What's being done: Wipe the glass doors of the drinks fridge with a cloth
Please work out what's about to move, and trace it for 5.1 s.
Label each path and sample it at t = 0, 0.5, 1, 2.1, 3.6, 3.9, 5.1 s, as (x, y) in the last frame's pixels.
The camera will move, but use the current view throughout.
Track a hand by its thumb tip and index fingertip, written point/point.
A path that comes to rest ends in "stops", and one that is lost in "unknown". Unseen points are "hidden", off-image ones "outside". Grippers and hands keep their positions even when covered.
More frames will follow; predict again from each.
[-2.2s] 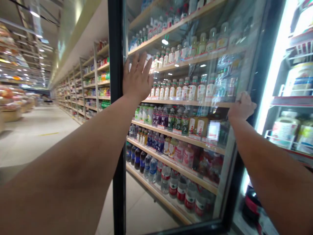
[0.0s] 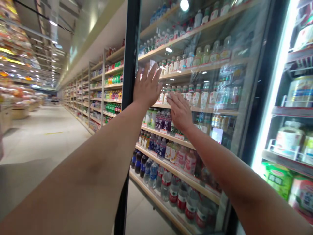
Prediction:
small white cloth: (171, 97) (244, 116) (183, 84) (233, 92) hidden hidden (172, 88)
left hand: (162, 84)/(163, 70) (161, 84)/(162, 70) (160, 85)/(161, 71) (160, 87)/(162, 71) (158, 88)/(160, 74) (159, 88)/(160, 74) (167, 99)/(177, 93)
right hand: (175, 108)/(166, 98) (238, 115)/(237, 104) (178, 94)/(176, 82) (231, 89)/(223, 85) unknown

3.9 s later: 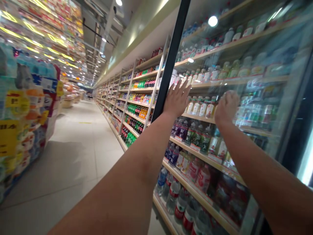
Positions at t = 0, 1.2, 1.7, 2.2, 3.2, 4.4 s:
small white cloth: hidden (200, 99) (190, 116) (186, 80) (201, 111) (195, 101)
left hand: (188, 98)/(190, 86) (193, 109)/(205, 104) (194, 133)/(203, 124) (183, 90)/(192, 84) (190, 118)/(202, 117) (189, 113)/(201, 107)

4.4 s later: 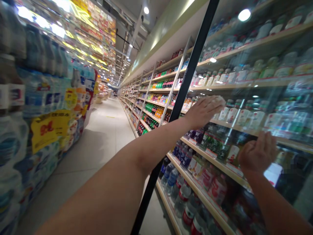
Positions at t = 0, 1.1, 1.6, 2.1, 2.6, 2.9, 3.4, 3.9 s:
small white cloth: (216, 102) (227, 115) (232, 122) (232, 117) (226, 125) (217, 97) (215, 152) (198, 163)
left hand: (208, 115)/(224, 109) (216, 116)/(229, 114) (220, 122)/(234, 124) (219, 122)/(234, 122) (213, 129)/(228, 130) (208, 109)/(223, 104) (205, 163)/(220, 161) (194, 122)/(206, 106)
right hand: (250, 143)/(263, 131) (251, 143)/(264, 131) (250, 143)/(263, 131) (250, 144)/(263, 131) (252, 143)/(264, 131) (252, 143)/(263, 131) (207, 165)/(212, 149) (193, 178)/(182, 169)

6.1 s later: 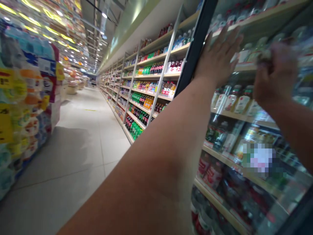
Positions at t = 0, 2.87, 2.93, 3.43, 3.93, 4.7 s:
small white cloth: hidden outside outside outside (303, 88) hidden
left hand: (235, 59)/(241, 35) (247, 56)/(243, 31) (248, 56)/(244, 32) (237, 60)/(242, 35) (238, 61)/(249, 33) (239, 61)/(248, 35)

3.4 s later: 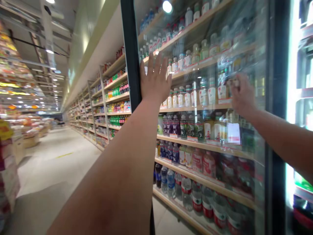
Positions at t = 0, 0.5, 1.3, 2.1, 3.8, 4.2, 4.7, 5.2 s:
small white cloth: (235, 84) (221, 82) hidden (207, 45) hidden (177, 100) (247, 81) (231, 57)
right hand: (228, 90)/(226, 78) (214, 89)/(213, 78) unknown

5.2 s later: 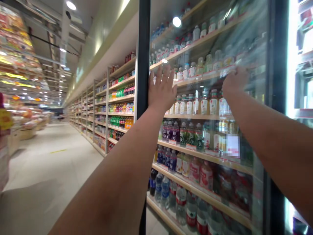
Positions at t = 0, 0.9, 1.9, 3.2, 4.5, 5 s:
small white cloth: (235, 72) (235, 60) hidden (264, 149) (198, 121) (187, 150)
left hand: (176, 86)/(175, 70) (175, 87)/(174, 72) (172, 124)/(170, 108) stops
right hand: (236, 64)/(228, 69) (234, 62)/(230, 61) unknown

